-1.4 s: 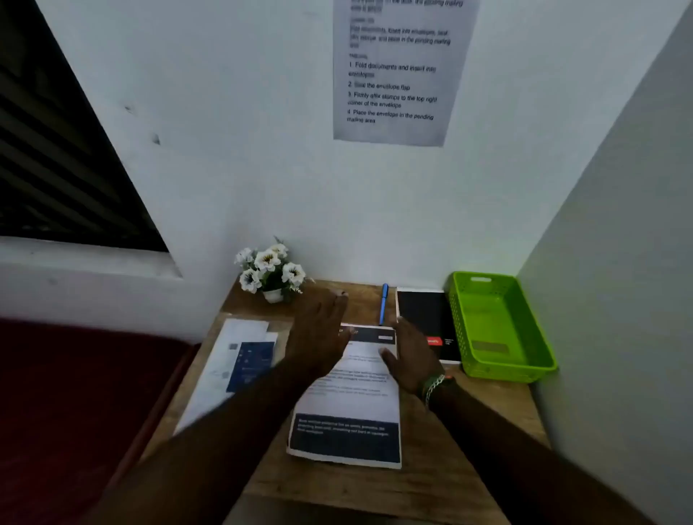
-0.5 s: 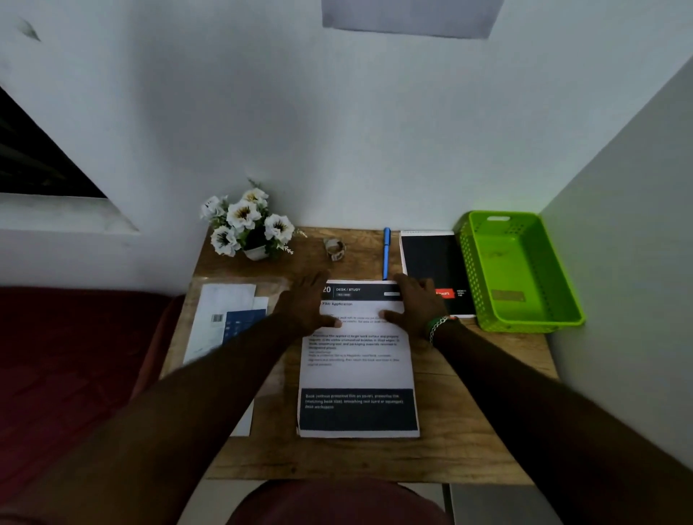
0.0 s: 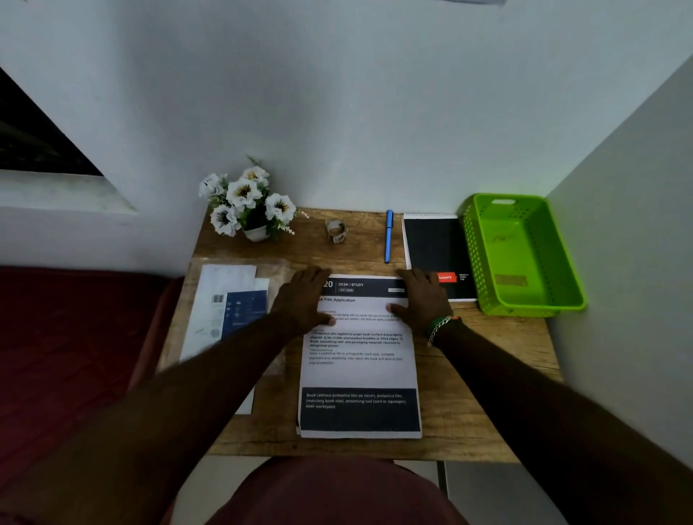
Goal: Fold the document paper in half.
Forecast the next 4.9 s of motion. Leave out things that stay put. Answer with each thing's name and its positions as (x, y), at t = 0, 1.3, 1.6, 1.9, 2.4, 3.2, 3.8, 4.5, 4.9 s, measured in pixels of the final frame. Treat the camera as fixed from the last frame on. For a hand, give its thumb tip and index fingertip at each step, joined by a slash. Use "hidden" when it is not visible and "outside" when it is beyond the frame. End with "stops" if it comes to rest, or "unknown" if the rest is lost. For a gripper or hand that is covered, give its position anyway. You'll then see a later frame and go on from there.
left hand: (337, 320)/(328, 266) (315, 288)/(319, 283) (308, 298)/(319, 302) (328, 318)/(326, 299) (323, 326)/(327, 295) (330, 301)/(328, 305) (322, 284)/(321, 287) (335, 342)/(334, 306) (336, 348)/(340, 307)
right hand: (388, 308)/(398, 272) (407, 289)/(409, 281) (412, 310)/(408, 307) (405, 334)/(399, 327) (367, 317)/(373, 299) (378, 309)/(383, 310) (400, 302)/(403, 302) (377, 337)/(382, 322) (367, 327)/(374, 312)

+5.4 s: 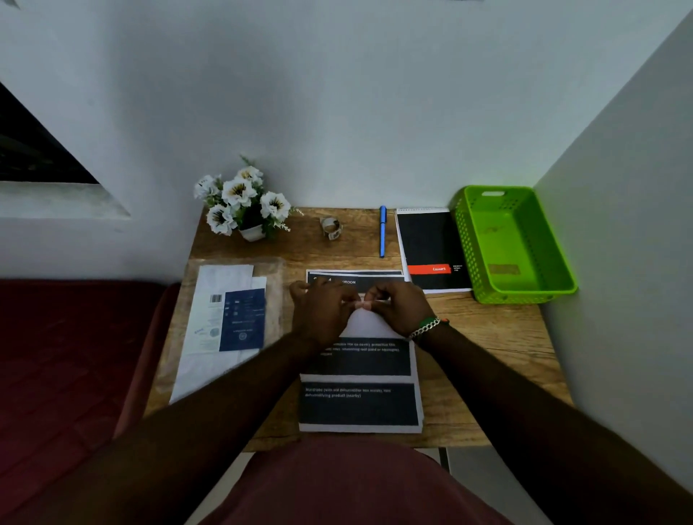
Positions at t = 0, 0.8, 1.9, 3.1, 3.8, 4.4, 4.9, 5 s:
printed document sheet: (361, 339) (356, 328) (353, 337) (362, 322) (357, 327) (360, 337) (353, 336) (351, 339)
left hand: (359, 299)/(357, 300) (312, 291)/(313, 293) (326, 346)/(333, 317) (328, 306)/(328, 303) (323, 312)/(321, 314) (340, 359)/(341, 336) (304, 374)/(305, 360) (271, 399)/(273, 383)
right hand: (363, 302)/(368, 304) (405, 301)/(408, 300) (372, 317)/(370, 317) (387, 303)/(391, 305) (413, 304)/(416, 304) (379, 343)/(376, 319) (381, 342)/(378, 316) (363, 347)/(359, 327)

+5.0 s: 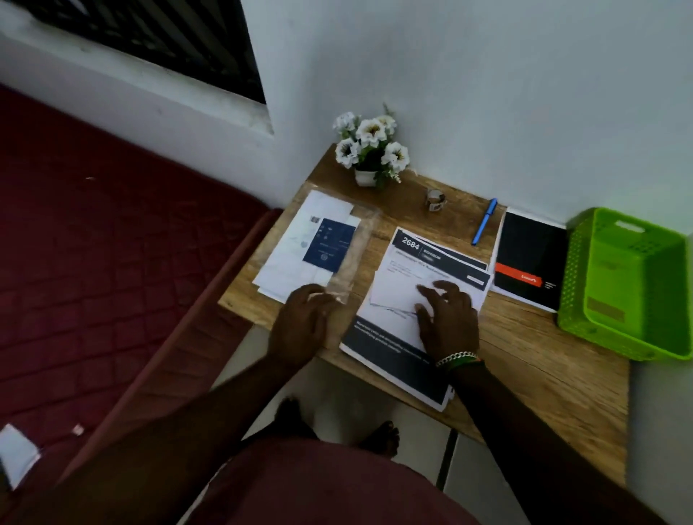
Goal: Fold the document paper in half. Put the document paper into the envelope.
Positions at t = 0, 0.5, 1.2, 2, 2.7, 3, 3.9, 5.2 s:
white envelope: (300, 249) (300, 249) (292, 260) (291, 259) (289, 261) (326, 246) (400, 251) (382, 251)
left hand: (325, 311)/(331, 301) (268, 294)/(273, 274) (260, 297)/(264, 258) (261, 288)/(264, 265) (289, 294)/(274, 230) (337, 286)/(309, 191) (400, 284)/(454, 219) (384, 281)/(425, 220)
right hand: (419, 308)/(423, 290) (298, 312)/(302, 300) (279, 301)/(292, 278) (287, 279)/(290, 282) (302, 253)/(298, 263) (363, 233)/(352, 241) (468, 267)/(464, 260) (443, 267)/(443, 261)

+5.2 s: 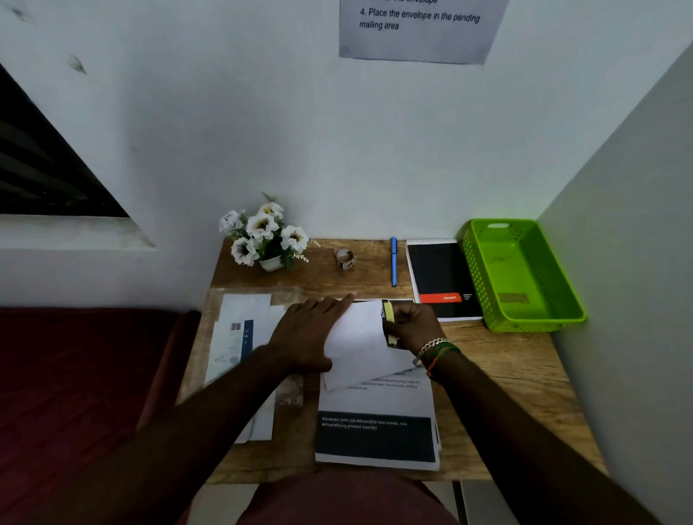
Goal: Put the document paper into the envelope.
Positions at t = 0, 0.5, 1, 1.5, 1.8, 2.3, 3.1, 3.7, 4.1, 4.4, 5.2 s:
printed document sheet: (370, 366) (370, 366) (382, 352) (431, 297) (427, 289) (419, 309) (398, 304) hidden hidden hidden hidden
white envelope: (321, 333) (307, 339) (304, 334) (299, 328) (303, 328) (301, 329) (317, 324) (327, 319) (343, 327) (355, 333) (370, 316)
left hand: (335, 366)/(348, 292) (323, 370)/(329, 295) (325, 366)/(327, 291) (319, 360)/(320, 285) (322, 360)/(323, 283) (330, 359)/(330, 285) (341, 354)/(347, 281) (350, 346)/(354, 274) (387, 324)/(364, 264) (373, 277)/(371, 274) (386, 255)/(382, 258)
right hand: (382, 328)/(380, 322) (405, 354)/(426, 328) (414, 344)/(422, 340) (472, 301)/(476, 294) (469, 295)/(475, 289) (461, 301)/(466, 294) (411, 306)/(410, 292) (401, 298)/(388, 304) (391, 304)/(402, 293) (402, 289)/(405, 281) (389, 261)/(390, 261)

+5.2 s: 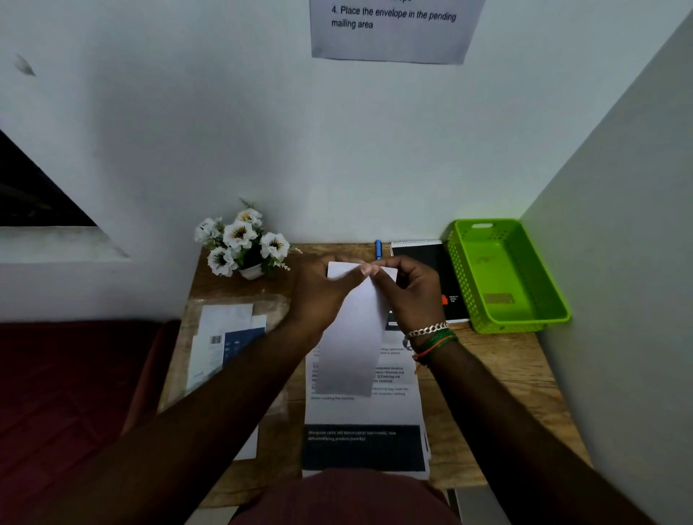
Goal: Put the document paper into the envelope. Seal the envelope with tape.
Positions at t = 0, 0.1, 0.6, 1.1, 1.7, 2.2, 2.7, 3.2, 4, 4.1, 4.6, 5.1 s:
white envelope: (353, 328) (355, 328) (363, 329) (371, 271) (332, 301) (329, 336) (332, 342) stops
small tape roll: (328, 263) (328, 263) (328, 263) (328, 263) (328, 263) (328, 263) (328, 263) (328, 263) (331, 272) (330, 282) (328, 303) (329, 260)
small piece of tape: hidden hidden hidden hidden hidden hidden hidden hidden hidden hidden (342, 302) (371, 303)
left hand: (368, 263)/(363, 266) (361, 264)/(361, 266) (363, 264)/(362, 262) (358, 248)/(350, 251) (291, 289)/(287, 280) (270, 331)/(263, 323) (275, 346)/(267, 322) (313, 322)/(308, 305) (336, 288)/(330, 262) (335, 298)/(330, 270) (331, 323)/(329, 294) (332, 268)/(328, 262)
right hand: (371, 269)/(373, 268) (373, 270)/(373, 267) (375, 270)/(376, 267) (376, 277)/(378, 276) (385, 321)/(375, 331) (384, 336)/(393, 332) (385, 341)/(397, 327) (386, 321)/(390, 321) (357, 271)/(353, 260) (356, 275)/(351, 266) (346, 299)/(346, 300) (376, 301)/(374, 300)

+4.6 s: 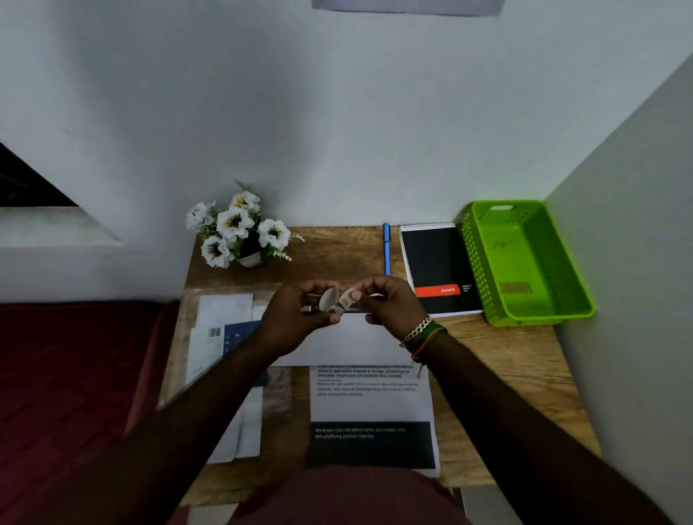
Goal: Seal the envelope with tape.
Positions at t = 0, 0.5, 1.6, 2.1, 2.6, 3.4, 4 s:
small tape roll: (334, 300) (335, 247) stops
small piece of tape: (349, 298) (380, 297) (406, 337) (396, 334) (393, 345) (396, 333) (399, 335)
left hand: (337, 321)/(335, 288) (338, 256)/(334, 249) (385, 372)/(373, 333) (394, 336)/(393, 333) (390, 346)/(388, 340) (392, 338)/(389, 326) (398, 336)/(392, 323)
right hand: (354, 295)/(354, 296) (385, 295)/(383, 294) (418, 337)/(415, 331) (401, 338)/(399, 331) (401, 349)/(399, 352) (405, 334)/(403, 343) (399, 340)/(403, 344)

